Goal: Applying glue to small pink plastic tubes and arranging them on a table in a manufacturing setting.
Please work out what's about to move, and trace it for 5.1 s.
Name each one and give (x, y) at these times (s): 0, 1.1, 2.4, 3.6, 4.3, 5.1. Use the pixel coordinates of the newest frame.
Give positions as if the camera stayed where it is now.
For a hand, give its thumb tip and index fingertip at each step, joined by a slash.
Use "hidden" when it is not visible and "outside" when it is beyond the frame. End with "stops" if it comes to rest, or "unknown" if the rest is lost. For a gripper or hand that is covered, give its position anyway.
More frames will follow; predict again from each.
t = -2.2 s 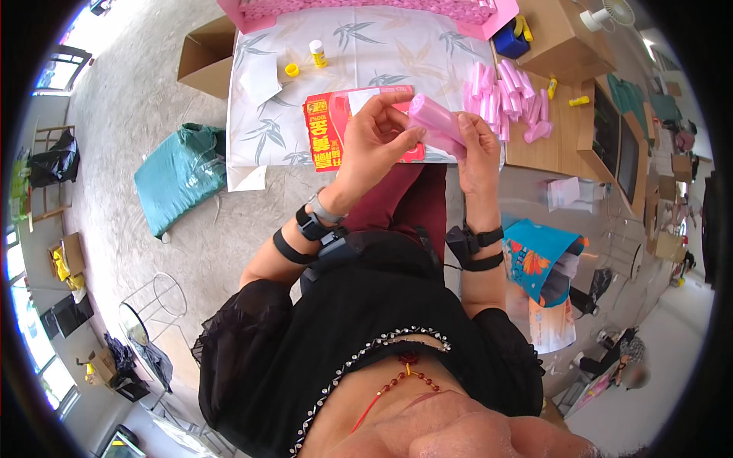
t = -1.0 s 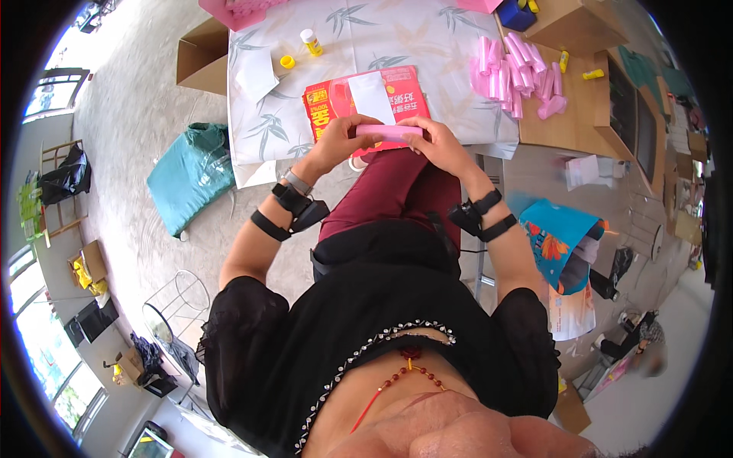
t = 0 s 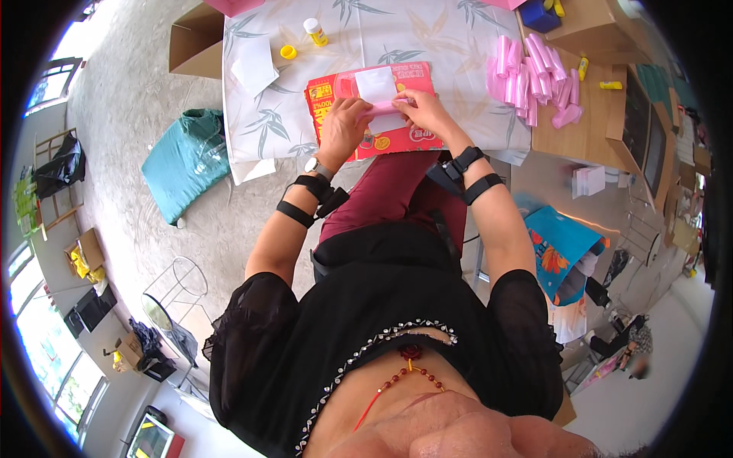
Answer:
pink plastic roll: (384, 106) (382, 104) (383, 103) (385, 103) (376, 104) (372, 77)
left hand: (370, 119)/(370, 108) (380, 136)/(387, 122) (377, 105)/(368, 98) (374, 106)/(368, 100) (385, 123)/(393, 100) (372, 89)/(372, 73)
right hand: (393, 108)/(395, 104) (404, 107)/(399, 95) (406, 108)/(399, 94) (405, 107)/(397, 92) (392, 93)/(397, 91) (386, 129)/(388, 108)

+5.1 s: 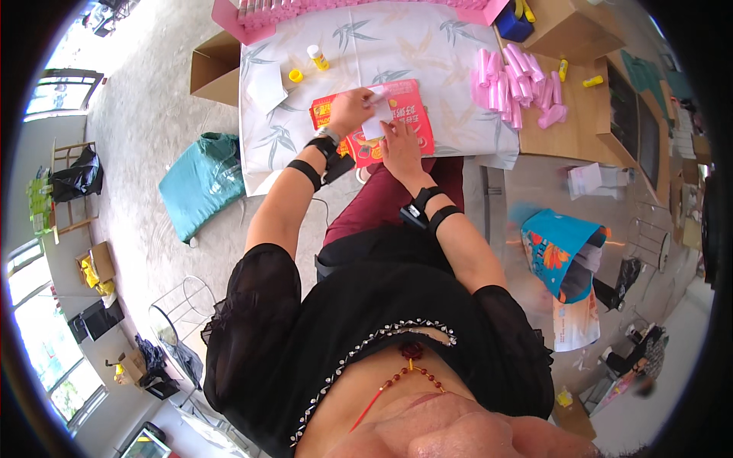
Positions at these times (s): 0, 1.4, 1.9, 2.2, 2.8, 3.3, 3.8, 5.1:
pink plastic roll: (369, 97) (442, 98) (442, 96) (447, 96) (460, 98) (471, 100) (482, 104) (482, 103)
white paper label: (373, 95) (440, 86) (443, 84) (446, 83) (460, 82) (472, 84) (482, 91) (489, 98)
left hand: (369, 108)/(368, 94) (438, 125)/(454, 97) (436, 126)/(453, 93) (440, 122)/(459, 94) (452, 124)/(465, 89) (465, 124)/(486, 93) (465, 123)/(496, 99) (463, 110)/(487, 92)
right hand: (383, 143)/(384, 123) (448, 112)/(439, 94) (449, 114)/(442, 94) (455, 113)/(448, 94) (466, 113)/(467, 90) (479, 115)/(484, 91) (487, 120)/(494, 95) (486, 115)/(495, 92)

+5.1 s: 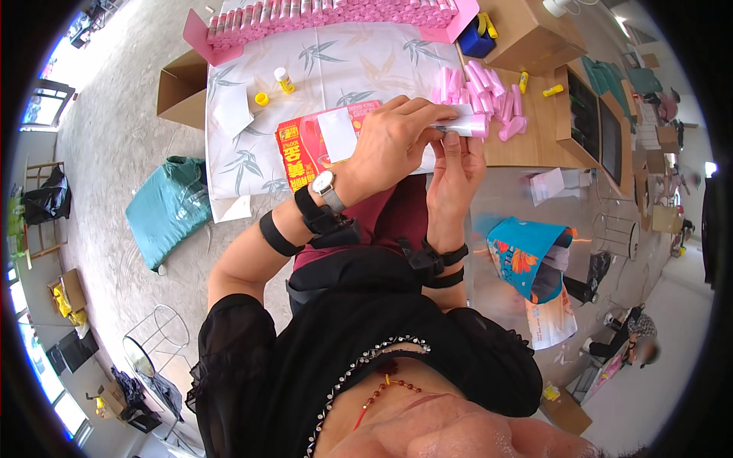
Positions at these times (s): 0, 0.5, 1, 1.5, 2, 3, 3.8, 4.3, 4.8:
pink plastic roll: (447, 124) (449, 122) (446, 121) (445, 119) (447, 116) (458, 137) (445, 158) (438, 167) (437, 169)
white paper label: (454, 118) (457, 117) (457, 118) (456, 117) (456, 114) (462, 136) (451, 158) (441, 166) (440, 168)
left hand: (428, 131)/(452, 113) (433, 131)/(454, 112) (431, 129)/(449, 116) (436, 127)/(449, 115) (439, 125)/(443, 112) (451, 150)/(449, 128) (438, 174)/(440, 155) (434, 178)/(430, 160) (433, 178)/(430, 161)
right hand: (450, 134)/(459, 111) (455, 131)/(463, 110) (455, 130)/(460, 112) (454, 127)/(459, 110) (456, 123)/(459, 105) (465, 144)/(463, 125) (464, 163)/(465, 141) (459, 166)/(460, 149) (457, 170)/(460, 155)

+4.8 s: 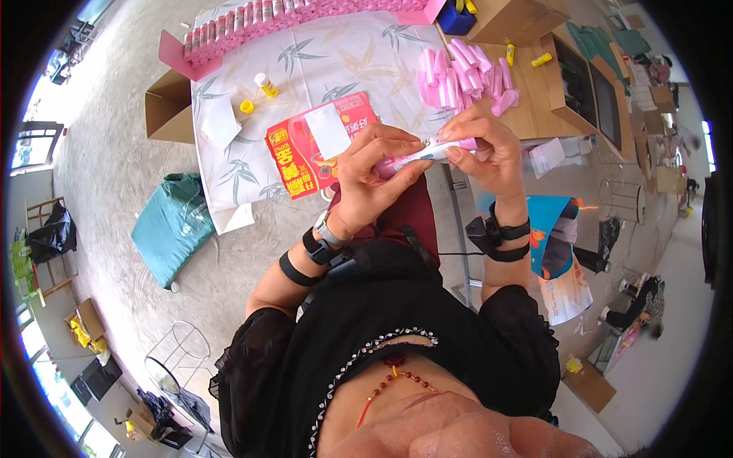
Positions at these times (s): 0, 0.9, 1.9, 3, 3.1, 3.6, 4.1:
pink plastic roll: (426, 155) (433, 153) (413, 153) (394, 150) (389, 148) (360, 139) (349, 88)
white paper label: (429, 153) (433, 153) (413, 153) (394, 150) (389, 148) (360, 138) (350, 89)
left hand: (424, 164)/(418, 148) (429, 169)/(436, 139) (408, 174)/(387, 156) (381, 170)/(378, 139) (376, 168)/(372, 138) (351, 155)/(340, 131) (349, 87)/(350, 82)
right hand: (448, 153)/(448, 138) (452, 152)/(447, 143) (435, 156)/(429, 143) (402, 162)/(399, 135) (399, 161)/(398, 132) (381, 149)/(381, 124) (369, 98)/(362, 97)

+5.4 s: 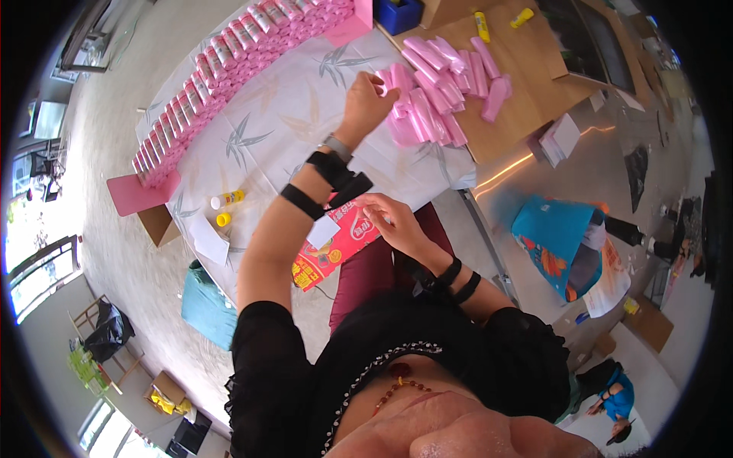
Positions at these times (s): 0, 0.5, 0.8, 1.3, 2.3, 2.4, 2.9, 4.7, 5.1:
pink plastic roll: (386, 85) (381, 83) (360, 110) (399, 254) (369, 261) (374, 262) (372, 284) (370, 314) (350, 293)
left hand: (396, 91)/(373, 83) (386, 86)/(377, 87) (366, 93)/(365, 91) (368, 285)/(375, 264) (336, 271)/(347, 258) (334, 277)/(345, 261) (355, 307)/(343, 291) (342, 331)/(338, 319) (324, 304)/(326, 291)
right hand: (369, 212)/(360, 200) (382, 226)/(378, 216) (408, 214)/(404, 202) (410, 265)/(396, 240) (381, 284)/(376, 255) (383, 285)/(376, 255) (395, 292)/(387, 259) (394, 302)/(377, 297) (380, 288)/(354, 287)

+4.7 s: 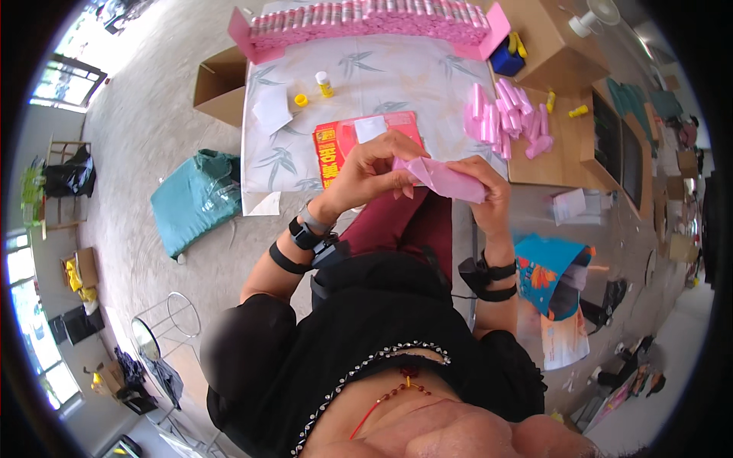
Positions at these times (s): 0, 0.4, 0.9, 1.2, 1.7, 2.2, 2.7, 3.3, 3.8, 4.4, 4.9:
pink plastic roll: (442, 179) (428, 162) (416, 158) (419, 163) (412, 151) (375, 138) (361, 139) (408, 190) hidden hidden hidden
left hand: (414, 179)/(422, 163) (404, 158)/(411, 151) (397, 161)/(402, 151) (395, 171)/(401, 158) (388, 160)/(393, 150) (369, 147)/(372, 137) (356, 147)/(355, 141) (401, 180)/(425, 165) (408, 206)/(407, 201) (402, 209)/(400, 201) (396, 211)/(394, 207)
right hand: (455, 190)/(452, 170) (445, 178)/(438, 155) (439, 169)/(430, 152) (437, 172)/(431, 153) (436, 163)/(428, 149) (387, 148)/(377, 109) (385, 149)/(380, 134) (392, 199)/(390, 203) (413, 201)/(424, 192) (408, 203)/(416, 194) (401, 217)/(406, 207)

